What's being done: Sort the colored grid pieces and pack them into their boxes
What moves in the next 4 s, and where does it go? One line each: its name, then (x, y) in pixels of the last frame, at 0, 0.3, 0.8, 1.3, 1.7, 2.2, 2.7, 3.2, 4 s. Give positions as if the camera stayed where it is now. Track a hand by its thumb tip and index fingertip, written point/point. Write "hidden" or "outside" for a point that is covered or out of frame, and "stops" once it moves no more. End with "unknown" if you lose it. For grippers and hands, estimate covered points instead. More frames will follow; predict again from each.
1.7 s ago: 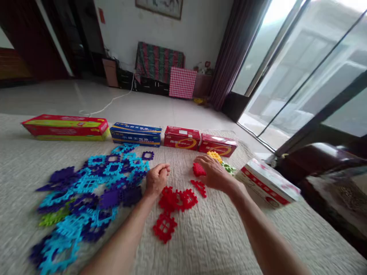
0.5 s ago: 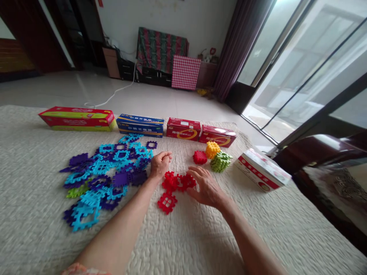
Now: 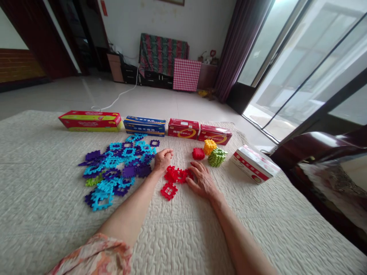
red window grid square: (188, 175) (185, 180) (183, 174) (198, 169) (201, 174) (193, 170) (198, 153) (198, 150) (198, 150)
red grid triangle: hidden hidden hidden (192, 173) (188, 175) (183, 179) stops
right hand: (188, 179)/(188, 169) (182, 192)/(180, 173) (183, 180)/(180, 177) (203, 165)/(198, 166) (199, 179)/(197, 167) (189, 176)/(189, 164) (198, 160)/(196, 149) (198, 154)/(194, 146) (191, 182)/(184, 175)

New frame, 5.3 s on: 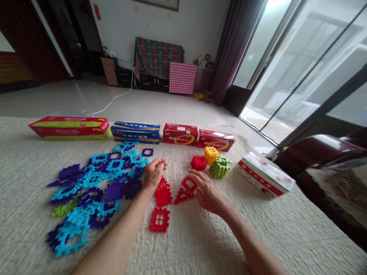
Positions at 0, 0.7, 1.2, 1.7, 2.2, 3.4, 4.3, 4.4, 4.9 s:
red open square frame: (190, 183) (198, 160) (198, 160) (198, 160) (198, 160) (198, 160) hidden hidden hidden
solid red grid square: (163, 195) (163, 195) (163, 195) (163, 195) (161, 192) (183, 181) (199, 158) stops
left hand: (164, 164)/(167, 160) (164, 164)/(167, 160) (164, 164)/(167, 160) (158, 161)/(159, 156) (159, 161)/(160, 157) (161, 161)/(163, 158) stops
right hand: (202, 192)/(186, 177) (196, 165)/(200, 157) (196, 159)/(203, 156) (170, 198)/(161, 188) (166, 200)/(157, 200) (183, 184)/(187, 181) (184, 186)/(182, 184) (175, 206)/(171, 201) (163, 233)/(162, 221)

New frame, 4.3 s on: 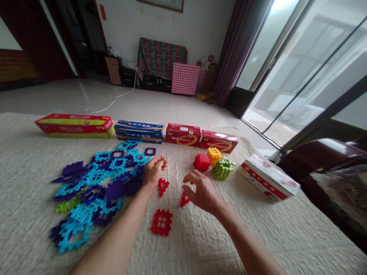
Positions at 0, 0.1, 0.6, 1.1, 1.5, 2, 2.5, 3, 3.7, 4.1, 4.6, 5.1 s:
red window grid square: (162, 222) (162, 222) (161, 220) (202, 182) (195, 184) (198, 173) (204, 158) stops
red grid triangle: (185, 199) (185, 199) (185, 199) (185, 199) (185, 199) (185, 199) (185, 199) (185, 197) (180, 190) (184, 186) stops
red grid triangle: (163, 186) (163, 186) (163, 186) (163, 186) (163, 186) (163, 186) (163, 186) (163, 186) (163, 186) (161, 186) (190, 179) (185, 188)
right hand: (187, 186)/(184, 184) (177, 207)/(173, 201) (165, 233)/(164, 221) (210, 187)/(196, 175) (206, 191)/(191, 176) (203, 180)/(193, 169) (208, 162)/(202, 153) (189, 202)/(180, 198) (177, 189)/(172, 182) (160, 198)/(162, 188) (194, 189)/(191, 176) (192, 193)/(186, 182)

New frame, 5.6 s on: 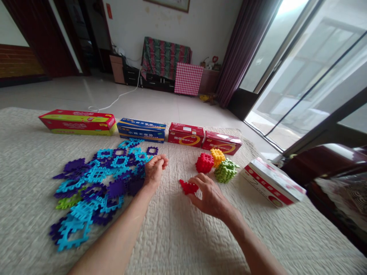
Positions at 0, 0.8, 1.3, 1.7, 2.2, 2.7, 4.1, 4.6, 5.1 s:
red grid triangle: (188, 187) (186, 192) (185, 198) (189, 197) (196, 186) (208, 155) hidden hidden hidden
red grid triangle: (189, 187) (186, 191) (185, 198) (189, 197) (193, 187) (206, 156) hidden hidden hidden
left hand: (164, 160)/(166, 157) (165, 161)/(167, 157) (165, 161)/(167, 157) (166, 161)/(167, 158) (167, 161)/(168, 158) (166, 161)/(168, 157) (131, 178)/(141, 171) (105, 175)/(108, 165) (109, 176)/(107, 166)
right hand: (192, 194)/(189, 186) (191, 203)/(188, 187) (192, 199)/(179, 195) (196, 203)/(182, 188) (199, 191)/(191, 185) (210, 160)/(203, 153) (187, 184)/(183, 179) (188, 182)/(185, 176) (187, 181)/(184, 176)

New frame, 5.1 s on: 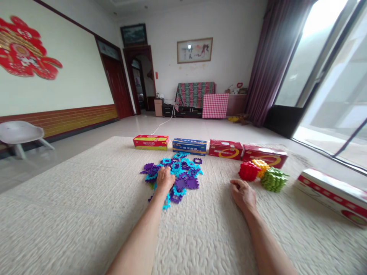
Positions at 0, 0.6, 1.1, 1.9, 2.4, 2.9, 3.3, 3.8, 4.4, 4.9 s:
light blue window grid square: hidden hidden (180, 169) (207, 179) (213, 181) stops
light blue grid square: hidden hidden hidden hidden hidden (176, 186) (174, 187) (182, 187) (194, 181) (196, 178)
light blue open square frame: (163, 203) (163, 203) (163, 203) (163, 203) (163, 203) (163, 203) (161, 201) (163, 195) (174, 184) (186, 176)
left hand: (173, 175)/(170, 169) (171, 171)/(172, 166) (172, 170)/(173, 164) (192, 191)/(195, 177) (184, 178)/(183, 167) (171, 173)/(175, 170) (165, 203)/(168, 181) (165, 201)/(170, 189) (177, 181)/(179, 178) (187, 170)/(186, 169)
right hand: (234, 184)/(230, 181) (234, 185)/(230, 181) (237, 184)/(232, 179) (210, 189)/(207, 180) (216, 186)/(213, 182) (184, 197)/(178, 191) (175, 194)/(175, 184) (183, 189)/(180, 189) (192, 181)/(190, 182) (200, 177)/(196, 175)

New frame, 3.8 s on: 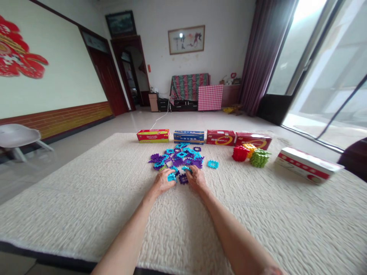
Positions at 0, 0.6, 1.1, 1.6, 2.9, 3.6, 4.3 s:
light blue grid square: (187, 169) (196, 163) (197, 162) hidden (218, 159) stops
light blue open square frame: (171, 176) (180, 167) (188, 161) (189, 161) hidden (228, 161) (228, 161)
solid purple grid square: (197, 163) (197, 163) (197, 163) (197, 163) (197, 163) (199, 170) (199, 174)
left hand: (173, 181)/(177, 172) (182, 165)/(183, 163) (189, 156)/(188, 155) (191, 155)/(190, 155) (191, 165)/(194, 167) (189, 162)/(190, 167) (172, 157)/(172, 153)
right hand: (188, 170)/(185, 171) (195, 163)/(192, 165) (201, 160)/(197, 159) unknown

